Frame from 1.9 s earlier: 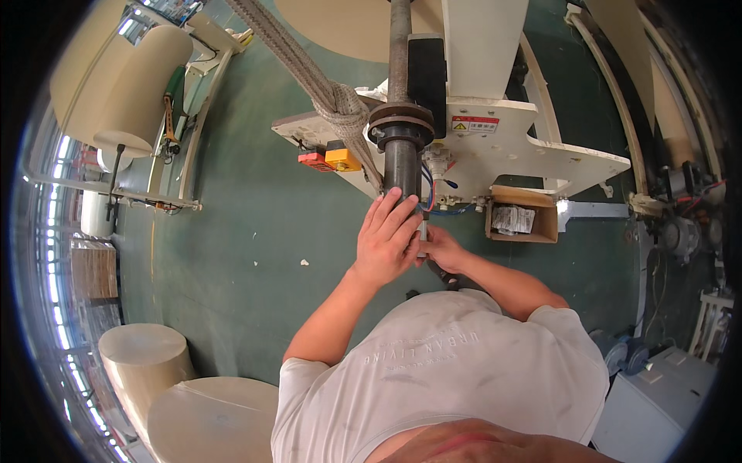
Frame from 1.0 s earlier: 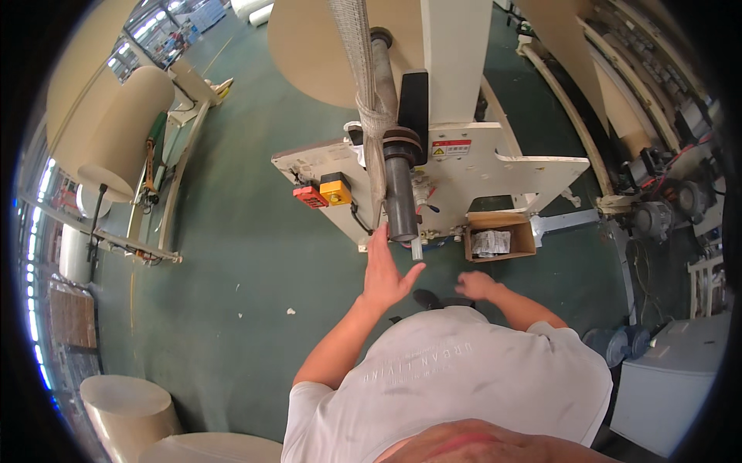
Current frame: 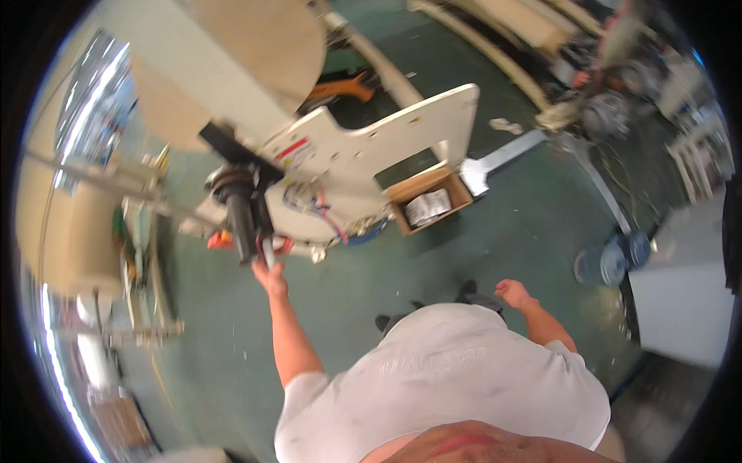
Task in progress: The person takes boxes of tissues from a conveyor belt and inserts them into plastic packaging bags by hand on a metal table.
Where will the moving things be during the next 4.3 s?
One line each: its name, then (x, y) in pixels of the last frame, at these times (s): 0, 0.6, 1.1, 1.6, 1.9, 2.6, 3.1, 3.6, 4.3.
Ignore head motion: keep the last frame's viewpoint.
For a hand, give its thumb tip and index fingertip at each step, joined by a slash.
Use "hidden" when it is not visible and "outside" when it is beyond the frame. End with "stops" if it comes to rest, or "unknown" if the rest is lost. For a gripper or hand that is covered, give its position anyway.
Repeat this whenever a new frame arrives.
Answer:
left hand: (280, 263)/(259, 236) (422, 304)/(420, 305) (522, 173)/(518, 171) (581, 161)/(575, 161) (610, 147)/(605, 147) (661, 148)/(659, 149) (662, 133)/(659, 134) (663, 128)/(662, 129) (661, 100)/(659, 100)
right hand: (497, 293)/(498, 289) (569, 297)/(568, 295) (584, 296)/(582, 295) (598, 277)/(597, 281) (664, 220)/(663, 224) (660, 226)/(659, 227) (678, 205)/(676, 206) (696, 166)/(696, 167) (686, 141)/(686, 143)

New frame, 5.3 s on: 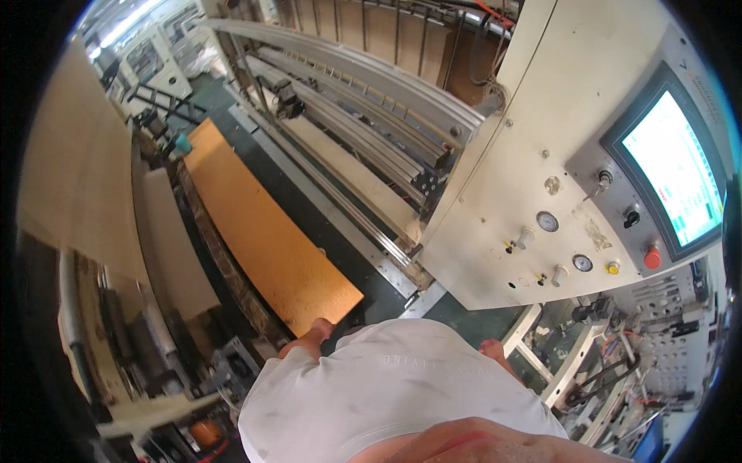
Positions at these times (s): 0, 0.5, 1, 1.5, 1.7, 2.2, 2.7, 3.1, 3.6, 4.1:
left hand: (333, 333)/(329, 334) (328, 272)/(326, 272) (329, 311)/(326, 310) (331, 311)/(329, 313) (332, 318)/(330, 320) (331, 313)/(330, 315) (326, 324)/(325, 326) (335, 320)/(335, 321) (330, 321)/(331, 320) (324, 311)/(326, 312)
right hand: (479, 344)/(478, 344) (442, 331)/(442, 336) (458, 340)/(459, 344) (455, 331)/(454, 333) (461, 342)/(460, 344) (459, 329)/(458, 328) (458, 334)/(456, 335) (444, 335)/(445, 332) (435, 324)/(438, 324) (433, 323)/(434, 323)

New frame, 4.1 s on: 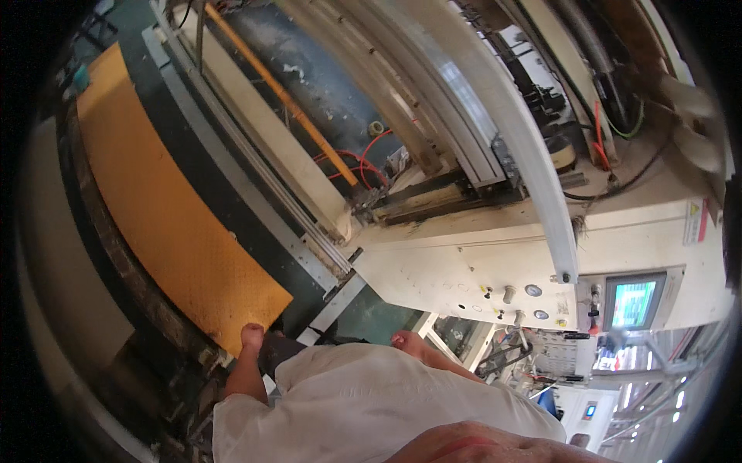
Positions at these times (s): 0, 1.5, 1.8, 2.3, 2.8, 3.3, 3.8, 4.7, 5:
left hand: (261, 326)/(262, 328) (280, 352)/(277, 352) (281, 353)/(278, 352) (278, 356)/(274, 356) (280, 352)/(276, 353) (275, 340)/(273, 342) (276, 343)/(273, 344) (266, 333)/(265, 333) (265, 339)/(265, 338)
right hand: (395, 342)/(394, 341) (394, 327)/(396, 327) (400, 323)/(402, 325) (400, 328)/(401, 330) (395, 330)/(394, 333) (407, 339)/(409, 342) (406, 344)/(408, 345) (404, 340)/(405, 343) (400, 341)/(401, 343)

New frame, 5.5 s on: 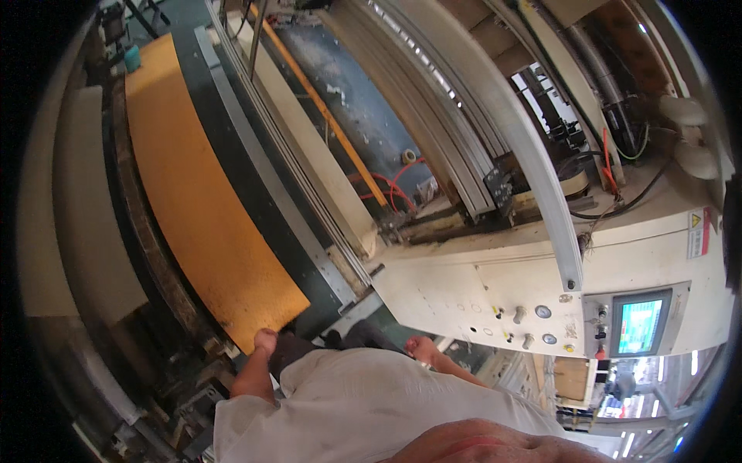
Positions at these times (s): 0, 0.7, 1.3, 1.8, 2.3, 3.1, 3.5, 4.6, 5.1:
left hand: (275, 333)/(275, 333) (259, 305)/(261, 309) (305, 332)/(302, 330) (394, 408)/(394, 404) (392, 438)/(390, 434) outside outside outside outside
right hand: (404, 346)/(405, 349) (390, 348)/(392, 349) (367, 422)/(366, 423) outside outside outside outside outside outside

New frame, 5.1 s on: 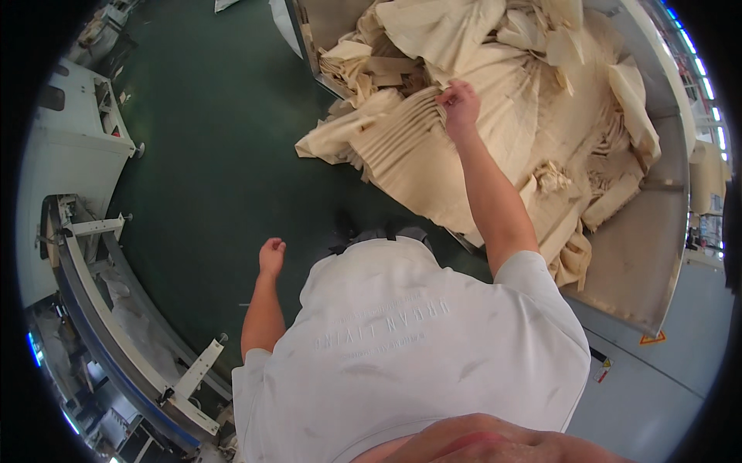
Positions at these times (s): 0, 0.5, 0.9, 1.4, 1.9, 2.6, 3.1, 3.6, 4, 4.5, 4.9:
left hand: (284, 242)/(282, 239) (271, 265)/(269, 265) (267, 258)/(268, 261) (230, 263)/(233, 264) (178, 210)/(180, 211) (136, 146)/(136, 147) (129, 81)/(130, 82) (133, 85)/(134, 88) (139, 44)/(140, 46) (133, 30)/(133, 33) (134, 29)/(134, 31)
right hand: (456, 84)/(451, 84) (365, 105)/(369, 106) (334, 141)/(336, 140) (263, 128)/(266, 126) (116, 67)/(117, 65) unknown

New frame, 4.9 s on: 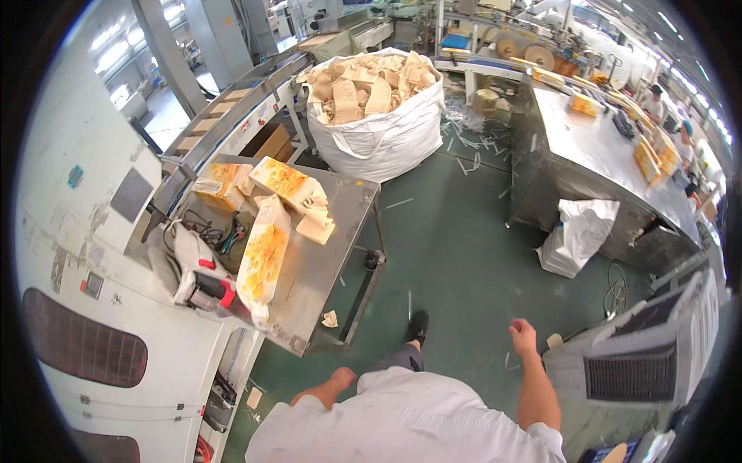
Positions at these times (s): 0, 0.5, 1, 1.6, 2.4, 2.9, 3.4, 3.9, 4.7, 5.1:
left hand: (355, 379)/(352, 378) (413, 237)/(410, 238) (419, 196)/(418, 199) (440, 125)/(437, 127) (455, 96)/(455, 98) (530, 77)/(533, 79) (550, 87)/(552, 91) (555, 87)/(560, 91) (552, 88)/(556, 91) (550, 87)/(552, 92)
right hand: (509, 334)/(512, 328) (511, 334)/(514, 338) (517, 166)/(519, 168) (512, 134)/(513, 136) (553, 88)/(561, 93) (545, 86)/(552, 92) (550, 86)/(560, 92) (549, 86)/(554, 90) (550, 86)/(556, 86) (555, 96)/(555, 97)

